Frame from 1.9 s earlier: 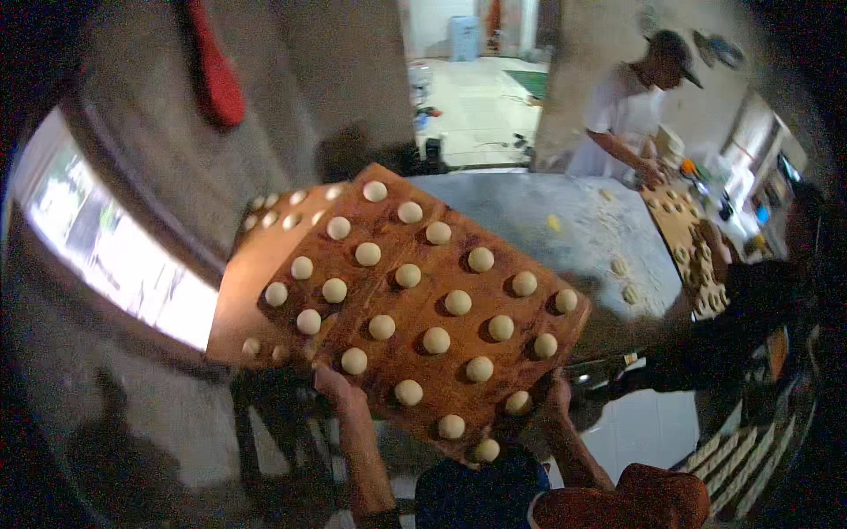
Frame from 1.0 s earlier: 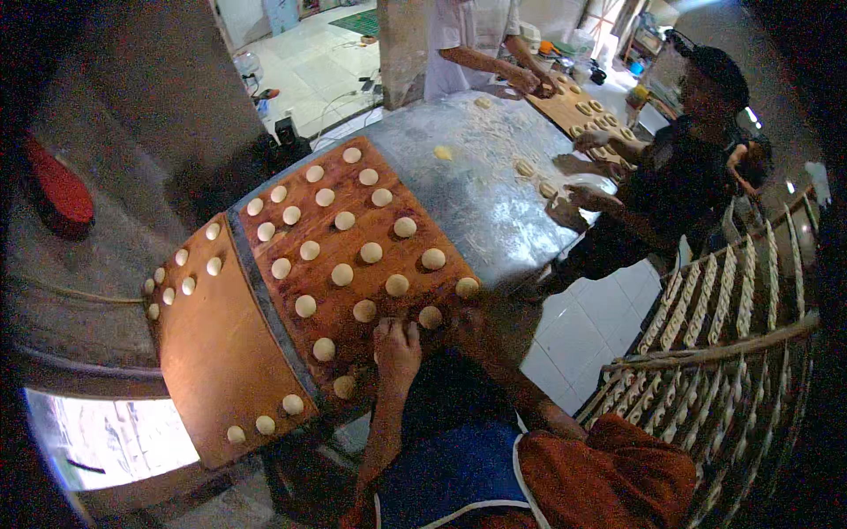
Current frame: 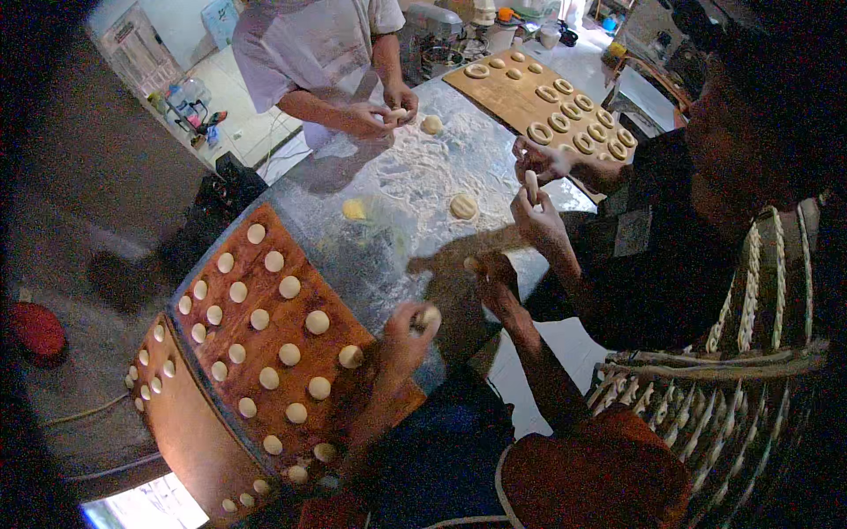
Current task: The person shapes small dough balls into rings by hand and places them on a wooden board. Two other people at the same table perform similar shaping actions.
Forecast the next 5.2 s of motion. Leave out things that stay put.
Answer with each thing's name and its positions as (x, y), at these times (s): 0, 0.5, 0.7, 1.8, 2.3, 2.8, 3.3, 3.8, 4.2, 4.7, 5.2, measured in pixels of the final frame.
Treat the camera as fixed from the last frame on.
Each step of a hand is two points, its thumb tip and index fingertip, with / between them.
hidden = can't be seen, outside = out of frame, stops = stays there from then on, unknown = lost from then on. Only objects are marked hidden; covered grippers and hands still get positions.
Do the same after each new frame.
dough piece 1: (426, 319) (451, 271) (458, 257) (378, 350) (368, 385) (362, 420) (375, 422) (393, 418) (401, 416) (392, 400) (391, 400)
dough piece 2: (474, 266) (485, 231) (480, 234) (451, 256) (451, 256) (451, 256) (451, 256) (451, 256) (451, 256) (451, 256) (446, 263)
left hand: (435, 321)/(425, 311) (460, 260)/(451, 244) (460, 265)/(452, 260) (383, 336)/(378, 320) (371, 364)/(367, 349) (369, 390)/(365, 377) (376, 396)/(372, 384) (391, 404)/(384, 394) (396, 386)/(386, 379) (388, 389)/(378, 380) (328, 387)/(311, 377)
right hand: (474, 272)/(475, 261) (483, 240)/(489, 230) (466, 265)/(472, 253) (382, 326)/(387, 342) (379, 364)/(373, 353) (364, 409)/(376, 405) (388, 413)/(392, 403) (407, 408)/(418, 407) (410, 405)/(415, 399) (446, 372)/(458, 340) (447, 265)/(454, 252)

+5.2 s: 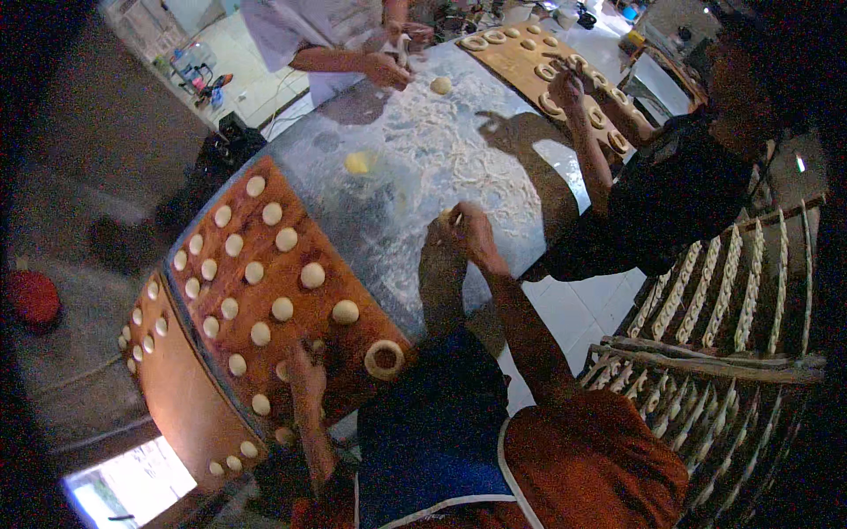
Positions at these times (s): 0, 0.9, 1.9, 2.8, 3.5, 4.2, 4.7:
dough piece 2: (449, 221) (455, 279) (348, 360) (351, 388) (352, 396) (355, 403) (348, 384)
dough piece 3: (316, 348) (448, 241) stops
left hand: (319, 344)/(303, 334) (450, 283)/(442, 279) (349, 342)/(343, 325) (352, 367)/(348, 352) (360, 371)/(354, 357) (360, 370)/(352, 359) (349, 369)/(340, 359)
right hand: (449, 224)/(457, 212) (457, 288)/(462, 274) (349, 340)/(362, 358) (379, 378)/(366, 369) (373, 380)/(366, 373) (362, 389)/(365, 390) (376, 363)/(381, 329)

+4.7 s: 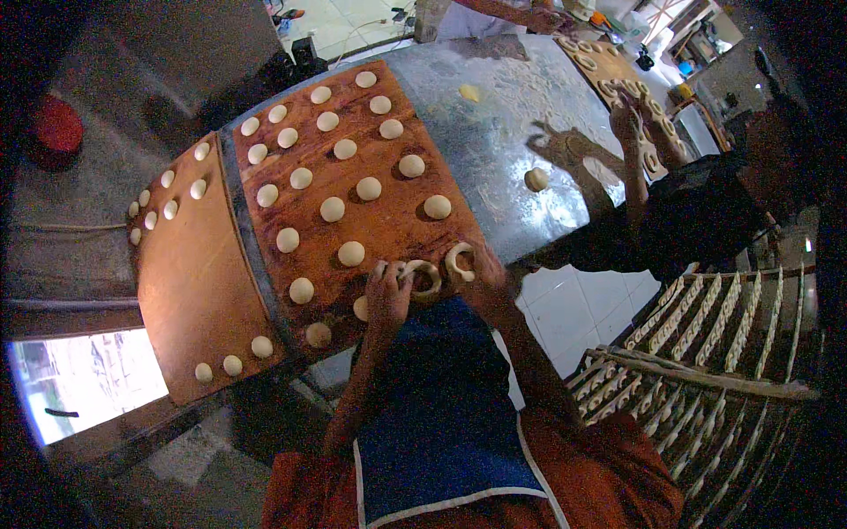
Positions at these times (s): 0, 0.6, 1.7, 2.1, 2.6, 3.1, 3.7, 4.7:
dough piece 4: (351, 254) (358, 257) (475, 177) (344, 243) (309, 273) (298, 290) (317, 288) (438, 245)
dough piece 5: (437, 206) (425, 219) (543, 147) stops
left hand: (408, 277)/(402, 263) (358, 266)/(342, 255) (468, 184)/(461, 183) (335, 248)/(325, 236) (274, 282)/(280, 268) (276, 281)/(290, 279) (319, 266)/(314, 263) (423, 224)/(415, 221)
right hand: (450, 267)/(465, 234) (425, 228)/(427, 213) (471, 189)/(471, 176) (358, 252)/(337, 218) (306, 233)/(306, 252) (292, 266)/(297, 275) (322, 277)/(330, 281) (447, 243)/(444, 229)

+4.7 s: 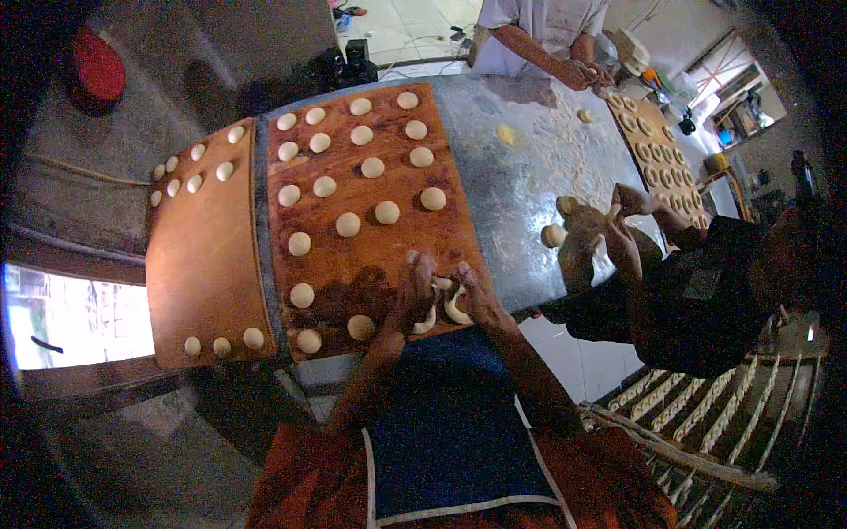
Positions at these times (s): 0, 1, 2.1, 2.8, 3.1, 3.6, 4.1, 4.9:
dough piece 3: (553, 235) (552, 236) (478, 248) (447, 245) (427, 245) (418, 262) (398, 288) (405, 270)
dough piece 4: (442, 283) (453, 253) stops
left hand: (432, 259)/(426, 253) (449, 248)/(437, 236) (468, 251)/(465, 242) (409, 229)/(412, 219) (410, 225)/(406, 216) (415, 249)/(407, 236) (403, 276)/(395, 260) (399, 260)/(389, 250)
right hand: (452, 282)/(453, 267) (550, 241)/(558, 231) (480, 256)/(486, 228) (451, 216)/(438, 219) (428, 222)/(429, 219) (437, 247)/(441, 252) (421, 295)/(415, 273) (434, 280)/(448, 255)

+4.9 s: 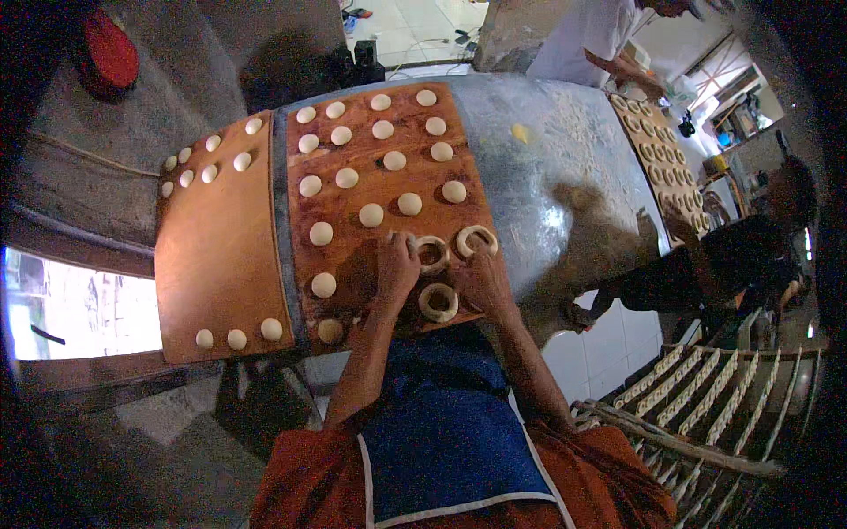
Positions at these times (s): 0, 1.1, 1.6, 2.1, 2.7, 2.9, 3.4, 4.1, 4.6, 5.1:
dough piece 5: (578, 227) (578, 227) (578, 227) (578, 227) (592, 226) (525, 210) (429, 255) (401, 229) (401, 240) (386, 252)
dough piece 6: hidden (453, 290) (617, 234) (599, 222) (600, 199) stops
dough piece 7: (331, 331) (376, 302) (602, 199) (577, 199) stops
left hand: (421, 246)/(410, 237) (372, 307)/(356, 292) (599, 205)/(593, 194) (569, 213)/(566, 198) (554, 220)/(545, 214) (520, 213)/(512, 211) (427, 256)/(423, 246) (370, 218)/(380, 216) (376, 224)/(387, 225) (379, 239)/(385, 235)
right hand: (457, 264)/(471, 240) (454, 307)/(448, 291) (610, 234)/(624, 227) (590, 225)/(616, 211) (585, 224)/(592, 224) (524, 221)/(526, 210) (430, 268)/(439, 233) (405, 211)/(392, 225) (416, 226)/(407, 239) (394, 244)/(391, 247)

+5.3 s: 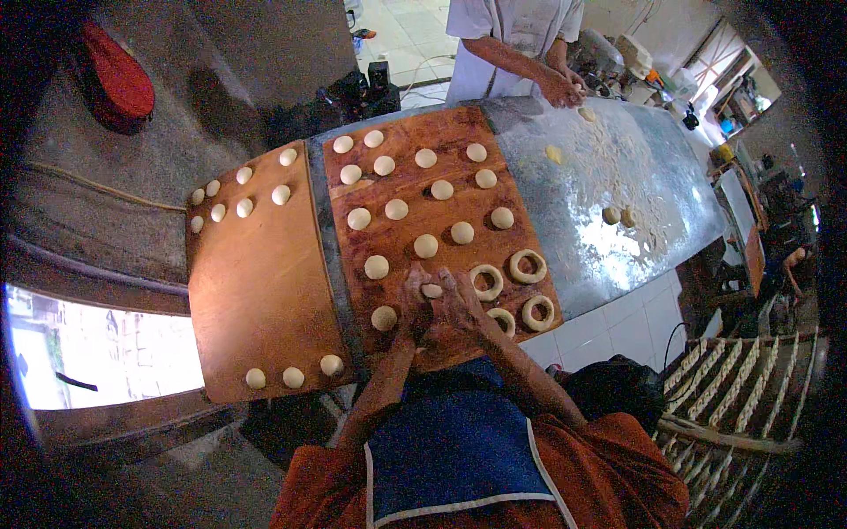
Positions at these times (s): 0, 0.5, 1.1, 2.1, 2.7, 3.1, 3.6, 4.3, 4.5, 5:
dough piece 5: (431, 291) (413, 322) (415, 318) (449, 347) (457, 340) stops
dough piece 6: (629, 217) (629, 217) (629, 217) (629, 217) (629, 217) (629, 217) (623, 224) (600, 250) (589, 257) (544, 266)
left hand: (421, 281)/(427, 275) (400, 289)/(408, 282) (406, 294)/(412, 283) (440, 339)/(441, 330) (446, 334)/(440, 324) (446, 326)/(439, 309) (561, 276)/(556, 263) (582, 251)/(583, 242) (563, 266)/(562, 244) (519, 274)/(518, 264)
right hand: (439, 285)/(437, 283) (420, 310)/(420, 304) (412, 313)/(413, 301) (451, 346)/(452, 340) (495, 359)/(520, 331) (615, 252)/(619, 250) (618, 224)/(624, 223) (587, 261)/(592, 233) (595, 249)/(584, 231) (552, 246)/(534, 267)

